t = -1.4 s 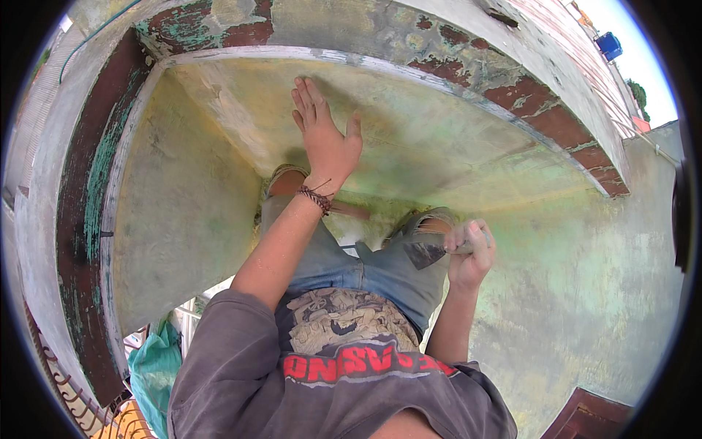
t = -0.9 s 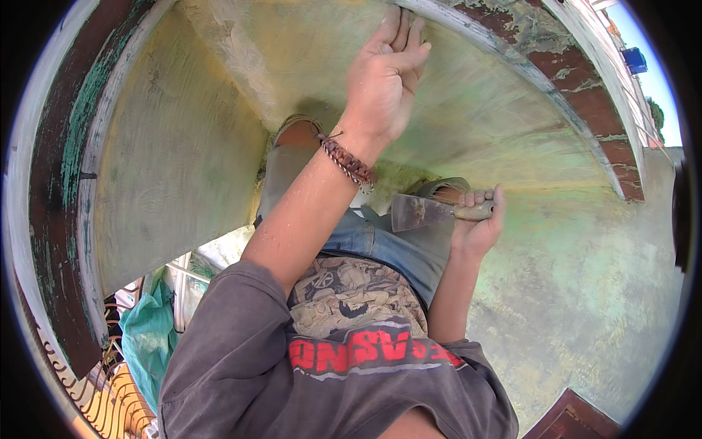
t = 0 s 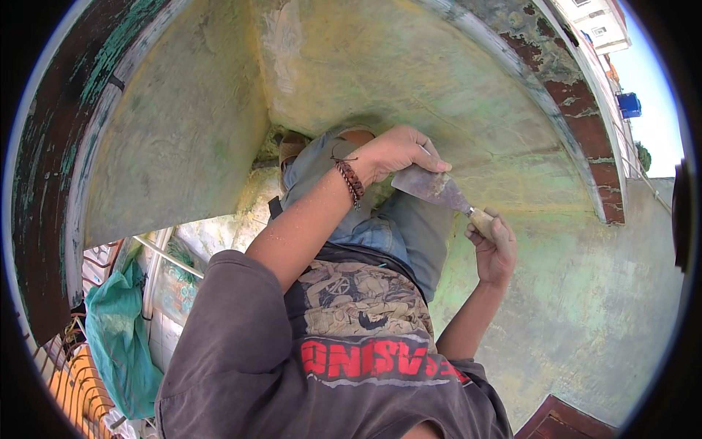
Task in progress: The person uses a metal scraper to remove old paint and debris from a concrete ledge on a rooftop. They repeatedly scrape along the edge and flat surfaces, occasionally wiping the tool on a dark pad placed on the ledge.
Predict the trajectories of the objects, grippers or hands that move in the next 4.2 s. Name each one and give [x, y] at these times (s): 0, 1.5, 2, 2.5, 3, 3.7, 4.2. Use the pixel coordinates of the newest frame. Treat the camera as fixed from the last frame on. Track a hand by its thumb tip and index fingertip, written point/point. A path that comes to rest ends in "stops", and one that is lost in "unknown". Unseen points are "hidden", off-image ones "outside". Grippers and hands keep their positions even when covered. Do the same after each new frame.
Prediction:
metal scraper with wooden handle: [452, 198] [488, 87] [459, 65] [446, 60] [440, 54] [442, 67] [487, 82]
left hand: [447, 172]/[438, 173] [439, 119]/[439, 134] [466, 59]/[475, 73] [449, 47]/[457, 62] [439, 39]/[443, 51] [448, 61]/[450, 75] [488, 83]/[495, 95]
right hand: [498, 221]/[484, 212] [496, 112]/[499, 99] [475, 101]/[481, 87] [463, 91]/[466, 79] [452, 75]/[453, 66] [457, 107]/[465, 88] [488, 120]/[499, 101]

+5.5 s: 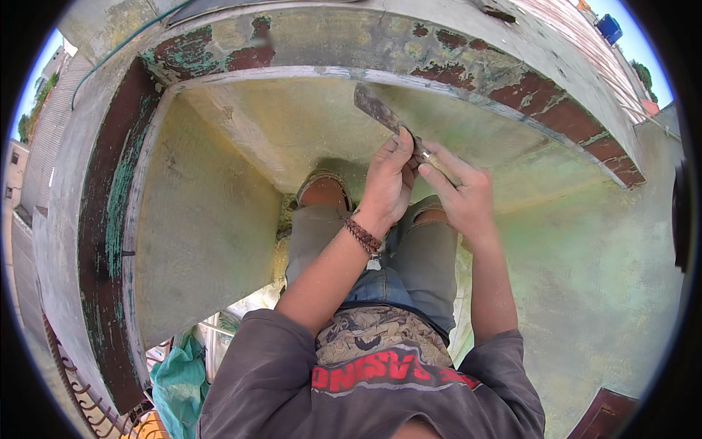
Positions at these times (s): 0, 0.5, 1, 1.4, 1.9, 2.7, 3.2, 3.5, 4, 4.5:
metal scraper with wooden handle: [403, 135] [390, 126] [394, 135] [408, 126] [400, 215] [552, 189] [406, 211] [369, 160] [339, 112] [344, 114]
left hand: [398, 130]/[415, 138] [370, 115]/[381, 113] [374, 117]/[383, 114] [392, 112]/[401, 118] [293, 88]/[288, 90] [285, 118]/[273, 103] [223, 104]/[205, 93] [300, 104]/[269, 85] [316, 101]/[326, 102] [315, 101]/[328, 102]
right hand: [422, 167]/[424, 142] [419, 155]/[414, 131] [425, 158]/[415, 136] [433, 162]/[430, 136] [412, 239]/[411, 219] [541, 206]/[510, 203] [409, 236]/[401, 238] [386, 187]/[383, 163] [354, 134]/[352, 115] [357, 139]/[358, 119]

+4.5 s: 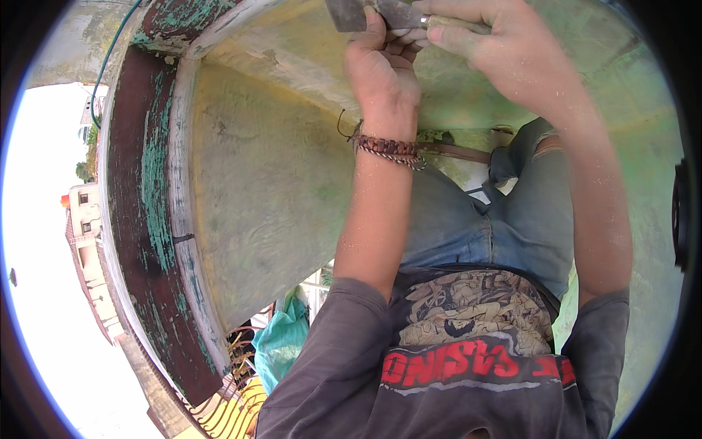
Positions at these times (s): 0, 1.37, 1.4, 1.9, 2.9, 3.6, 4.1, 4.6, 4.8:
metal scraper with wooden handle: [401, 15] [392, 14] [385, 15] [379, 17] [395, 9] [374, 23] [380, 20] [384, 20] [370, 25]
left hand: [361, 15]/[378, 11] [346, 19]/[353, 9] [342, 20]/[350, 10] [341, 23]/[351, 13] outside/[383, 7] [336, 6]/[355, 8] [340, 5]/[356, 7] [338, 8]/[344, 6] [333, 7]/[347, 11]
right hand: [430, 31]/[422, 12] [424, 22]/[410, 11] [415, 21]/[405, 11] [417, 26]/[408, 15] [429, 27]/[420, 4] [400, 38]/[398, 20] [406, 25]/[400, 16] [407, 26]/[397, 19] [403, 29]/[397, 20]

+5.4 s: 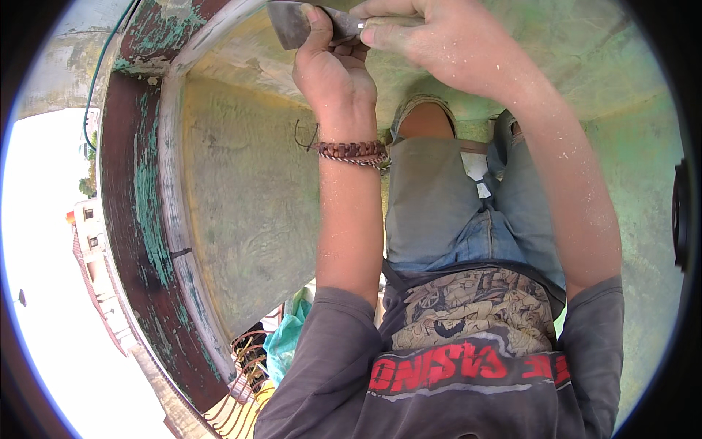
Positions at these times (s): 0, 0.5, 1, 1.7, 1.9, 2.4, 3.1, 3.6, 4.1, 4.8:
metal scraper with wooden handle: [343, 24] [355, 18] [312, 32] [291, 41] [316, 33] [278, 46] [271, 49] [265, 56] [285, 42] [255, 60]
left hand: [307, 10]/[314, 6] [307, 10]/[318, 5] [283, 22]/[292, 16] [268, 31]/[271, 25] [278, 20]/[281, 12] [251, 35]/[263, 23] [244, 45]/[262, 29] [240, 48]/[256, 33] [255, 38]/[267, 24] [235, 50]/[234, 35]
right hand: [376, 26]/[370, 15] [380, 23]/[366, 15] [344, 33]/[335, 21] [315, 41]/[311, 33] [321, 29]/[322, 22] [294, 42]/[297, 37] [285, 51]/[284, 44] [272, 59]/[281, 46] [269, 57]/[276, 44] [250, 66]/[260, 61]

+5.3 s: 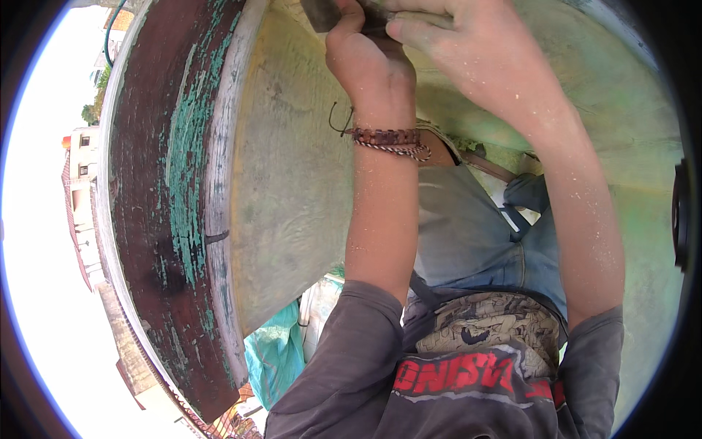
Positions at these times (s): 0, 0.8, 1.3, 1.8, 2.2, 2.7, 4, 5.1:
metal scraper with wooden handle: [374, 14] [464, 14] [458, 13] [412, 11] [408, 11] [482, 15] [405, 45] [417, 2]
left hand: outside outside outside outside outside outside [376, 14]/[378, 11] outside
right hand: [392, 22]/[397, 27] [487, 37]/[483, 17] [487, 33]/[486, 18] [447, 30]/[447, 9] [428, 31]/[428, 11] [503, 38]/[502, 14] [427, 52]/[429, 36] [466, 2]/[482, 30]

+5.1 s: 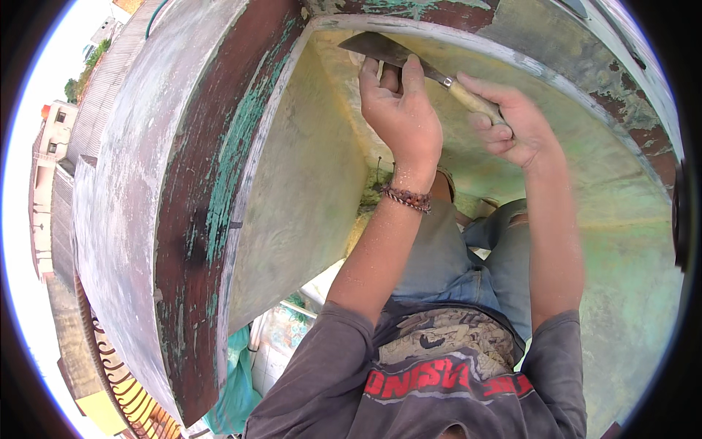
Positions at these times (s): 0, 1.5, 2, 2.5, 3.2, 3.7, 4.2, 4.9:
metal scraper with wooden handle: [428, 70] [516, 221] [503, 214] [497, 219] [467, 154] [446, 146] [492, 196] [455, 120]
left hand: [412, 64]/[385, 51] [471, 83]/[453, 64] [427, 107]/[401, 98] [414, 75]/[377, 78] [430, 132]/[402, 119] [453, 135]/[415, 110] [467, 121]/[418, 104] [460, 113]/[431, 110]
right hand: [464, 77]/[470, 99] [531, 236]/[521, 235] [517, 232]/[511, 228] [508, 235]/[503, 233] [483, 184]/[479, 165] [457, 172]/[456, 144] [505, 221]/[506, 205] [475, 124]/[469, 119]

